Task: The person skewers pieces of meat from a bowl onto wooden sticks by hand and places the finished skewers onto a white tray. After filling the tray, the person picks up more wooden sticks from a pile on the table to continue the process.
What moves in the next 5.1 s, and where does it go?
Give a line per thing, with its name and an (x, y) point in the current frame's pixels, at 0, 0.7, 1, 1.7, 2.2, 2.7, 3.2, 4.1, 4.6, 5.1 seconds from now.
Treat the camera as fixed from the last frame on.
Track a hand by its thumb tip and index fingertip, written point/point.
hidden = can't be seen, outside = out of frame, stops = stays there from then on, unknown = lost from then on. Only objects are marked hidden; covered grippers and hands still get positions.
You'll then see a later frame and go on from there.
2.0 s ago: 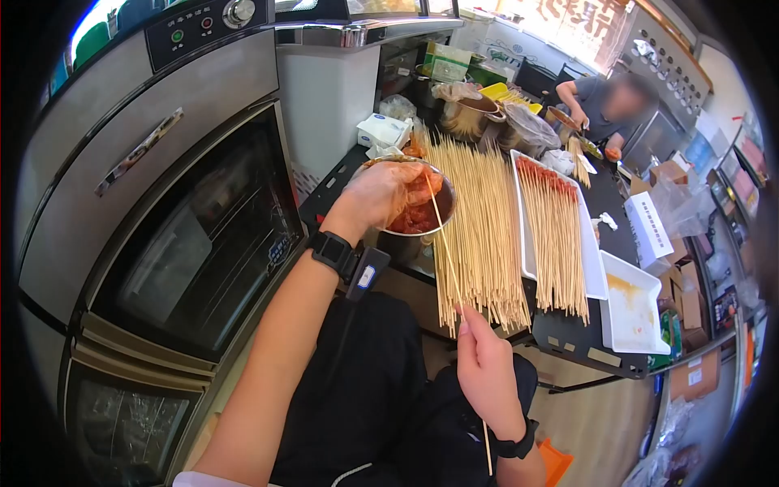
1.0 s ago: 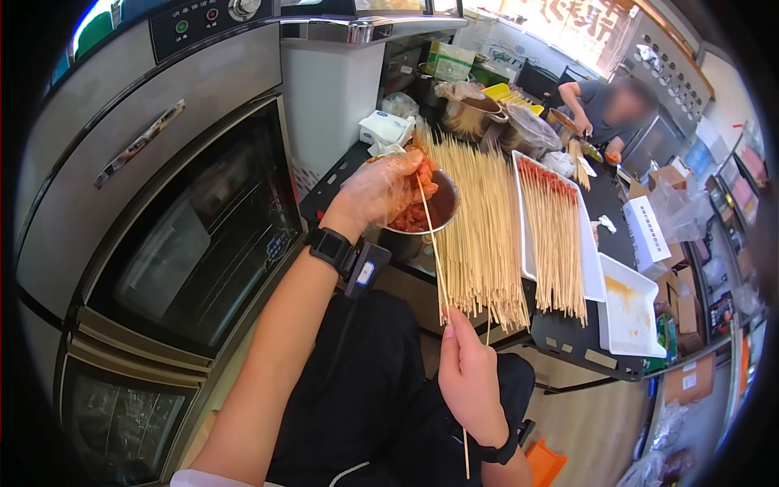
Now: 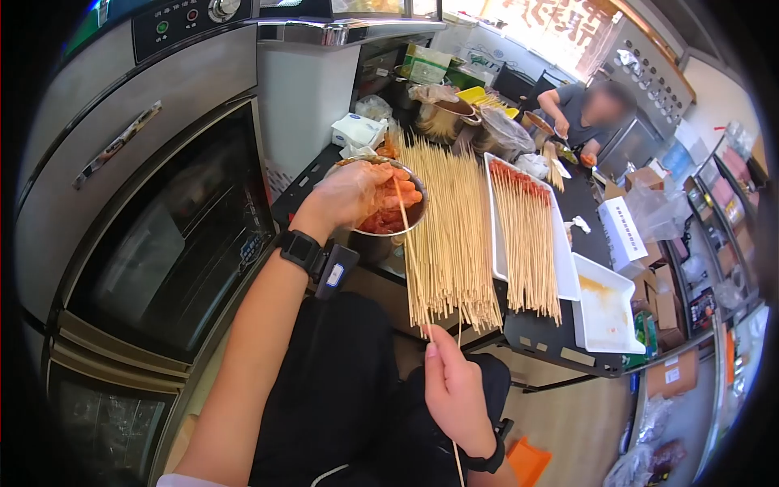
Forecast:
wooden skewer: (431, 334) (416, 324) (415, 324) (421, 319) (407, 309) (399, 292) (410, 299) (433, 309) (430, 285) (496, 269)
piece of marinated meat: (394, 178) (387, 171) (387, 171) (386, 173) (380, 167) (382, 161) (375, 157) (408, 177) (416, 149) (490, 152)
left hand: (395, 166)/(409, 181) (386, 156)/(407, 166) (383, 155)/(401, 163) (383, 158)/(396, 162) (378, 155)/(391, 162) (378, 148)/(394, 160) (357, 139)/(380, 146) (384, 162)/(397, 166) (399, 179)/(408, 187) (398, 202)/(392, 199)
right hand: (430, 350)/(430, 327) (415, 335)/(412, 315) (416, 338)/(412, 319) (417, 334)/(419, 309) (399, 319)/(406, 295) (392, 290)/(398, 268) (412, 338)/(416, 311) (435, 350)/(433, 329) (430, 322)/(428, 304) (490, 307)/(493, 282)

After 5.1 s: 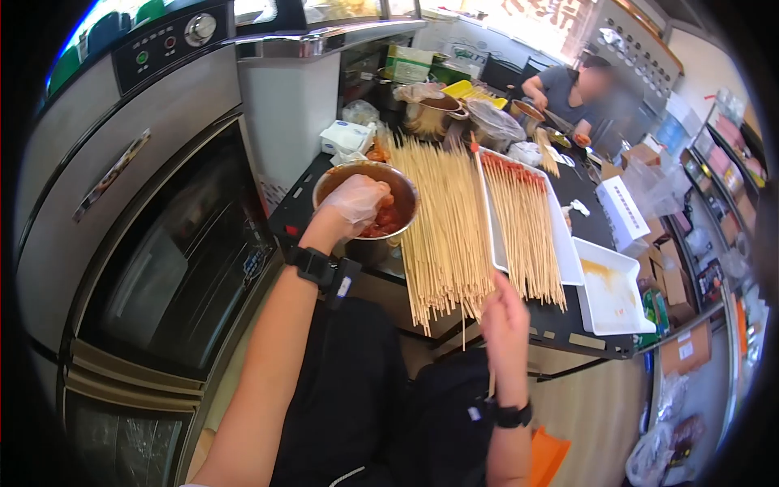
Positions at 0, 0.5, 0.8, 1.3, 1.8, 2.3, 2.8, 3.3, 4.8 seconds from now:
wooden skewer: (492, 262) (525, 228) hidden hidden hidden hidden hidden hidden hidden
wooden skewer: hidden hidden hidden hidden hidden (550, 252) (519, 245) (480, 226) (422, 285)
piece of marinated meat: (475, 145) (510, 168) hidden hidden hidden hidden hidden hidden hidden
piece of marinated meat: hidden hidden hidden hidden hidden (374, 177) (388, 187) (382, 202) (382, 176)
left hand: (390, 204)/(384, 202) (387, 185)/(392, 200) (382, 209)/(377, 211) (375, 227)/(371, 226) (381, 198)/(365, 200) (385, 179)/(386, 187) (396, 209)/(403, 203) (382, 186)/(381, 193) (386, 191)/(398, 183)
right hand: (489, 299)/(490, 274) (526, 227)/(526, 223) (521, 237)/(521, 234) (454, 235)/(454, 232) (451, 217)/(453, 220) (489, 312)/(488, 299) (491, 282)/(504, 247) (473, 265)/(462, 235) (423, 286)/(404, 271)

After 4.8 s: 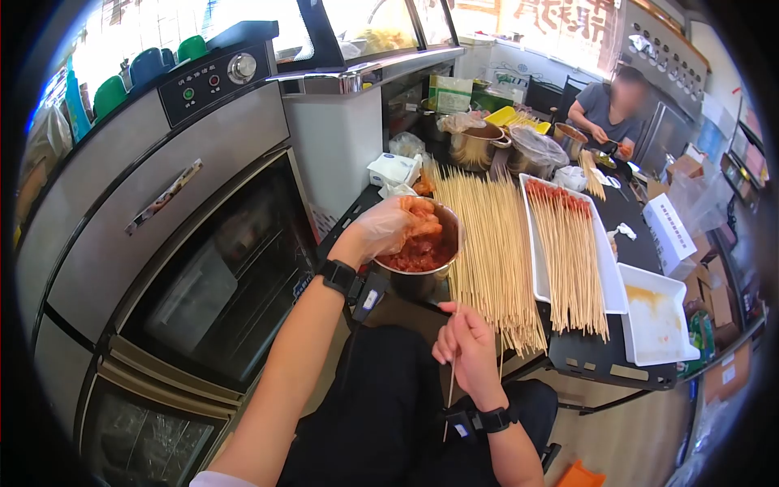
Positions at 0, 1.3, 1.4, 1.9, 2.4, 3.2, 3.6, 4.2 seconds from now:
wooden skewer: (458, 314) (453, 330) (452, 330) (443, 332) (442, 325) (437, 307) (571, 284) hidden
piece of marinated meat: (422, 208) (424, 207) (421, 208) (418, 209) (412, 207) (405, 195) (559, 199) hidden
left hand: (427, 222)/(439, 215) (419, 202)/(432, 200) (422, 209)/(432, 208) (418, 205)/(427, 212) (420, 204)/(428, 211) (405, 186)/(418, 196) (439, 244)/(417, 248) (425, 256)/(411, 253)
right hand: (459, 315)/(441, 301) (448, 320)/(441, 301) (447, 319)/(440, 300) (437, 316)/(434, 300) (436, 307)/(437, 287) (441, 345)/(440, 330) (571, 300)/(568, 295) (504, 265)/(504, 264)

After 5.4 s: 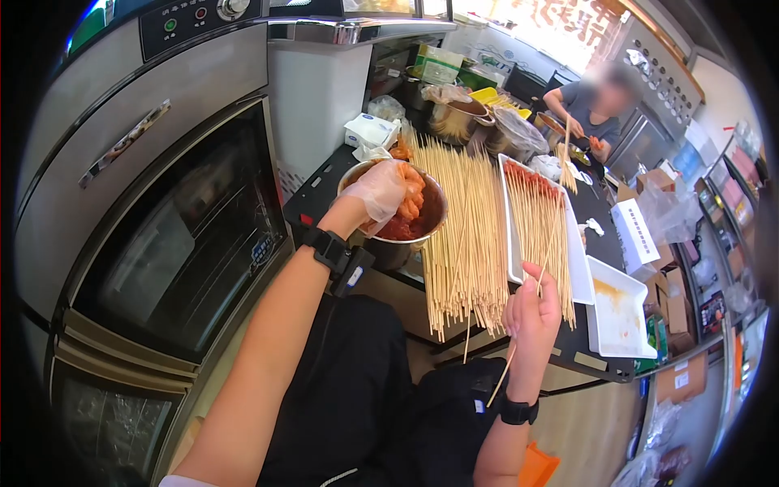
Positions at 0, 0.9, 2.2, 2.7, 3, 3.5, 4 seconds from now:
wooden skewer: (543, 268) (515, 253) (430, 308) (428, 314) stops
piece of marinated meat: (411, 183) (407, 186) (403, 157) (398, 165) stops
left hand: (419, 190)/(421, 194) (408, 204)/(417, 202) (403, 150)/(414, 161) (399, 148)/(408, 160) (399, 148)/(408, 162) (397, 147)/(405, 161) (400, 148)/(410, 168)
right hand: (528, 280)/(521, 266) (513, 269)/(511, 238) (428, 304)/(425, 277) stops

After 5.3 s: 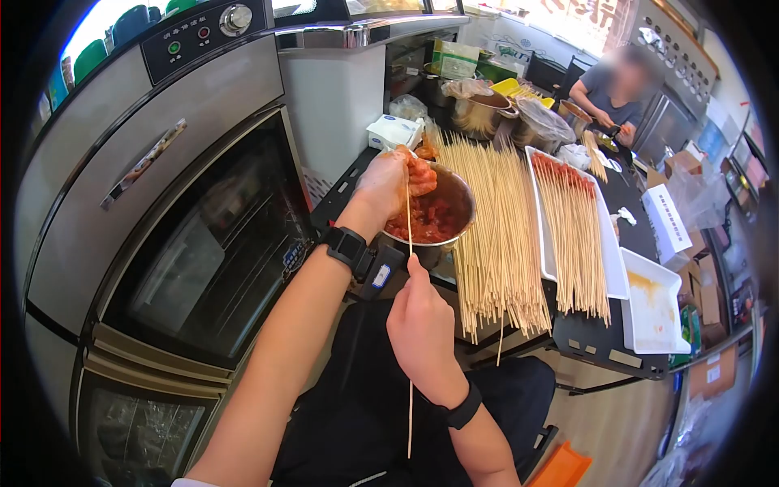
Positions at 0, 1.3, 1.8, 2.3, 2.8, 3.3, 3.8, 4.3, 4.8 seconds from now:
wooden skewer: (411, 298) (433, 281) (446, 296) (506, 296) (600, 251) hidden hidden hidden hidden
wooden skewer: hidden hidden hidden hidden hidden hidden (535, 220) (592, 252) (524, 292)
piece of marinated meat: (405, 158) (426, 145) (441, 165) (499, 173) (595, 187) hidden hidden hidden hidden
left hand: (407, 150)/(412, 161) (418, 140)/(429, 161) (422, 147)/(433, 157) (426, 164)/(431, 170) (428, 177)/(431, 180) (431, 231)/(437, 228) (434, 193)/(432, 202) (433, 170)/(440, 178) (440, 167)/(448, 176)
right hand: (407, 288)/(415, 258) (427, 266)/(443, 230) (444, 279)/(449, 258) (505, 359)/(501, 348) (600, 252)/(599, 254) (505, 243)/(505, 240) (525, 230)/(527, 229) (590, 263)/(584, 237) (524, 300)/(505, 287)

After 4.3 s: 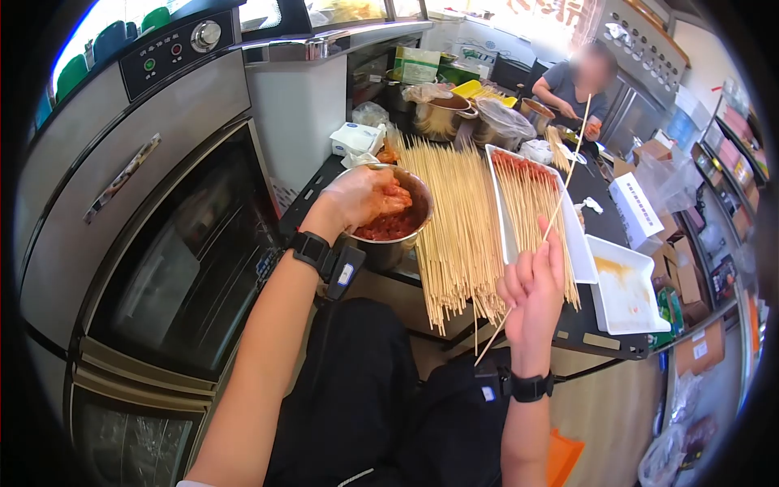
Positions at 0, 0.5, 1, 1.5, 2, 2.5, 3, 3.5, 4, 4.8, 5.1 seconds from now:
wooden skewer: (545, 236) (481, 278) (407, 306) (410, 306) (423, 304) (410, 300) (409, 293) (406, 291) (406, 293) (403, 292) (437, 281)
piece of marinated meat: (393, 192) (392, 179) (379, 171) (377, 167) (378, 168) (371, 164) (374, 160) (372, 160) (378, 167) (376, 165) (412, 159)
left hand: (391, 171)/(399, 179) (396, 168)/(405, 176) (376, 158)/(388, 165) (378, 158)/(386, 164) (380, 156)/(388, 168) (368, 153)/(381, 164) (382, 159)/(386, 163) (375, 149)/(387, 170) (378, 154)/(389, 162) (377, 156)/(390, 168) (375, 155)/(394, 167)
right hand: (543, 246)/(536, 223) (481, 286)/(461, 275) (411, 318)/(396, 313) (413, 313)/(397, 310) (423, 302)/(411, 302) (408, 288)/(396, 291) (403, 283)/(392, 285) (403, 277)/(393, 278) (405, 283)/(397, 284) (400, 282)/(395, 282) (441, 273)/(432, 264)

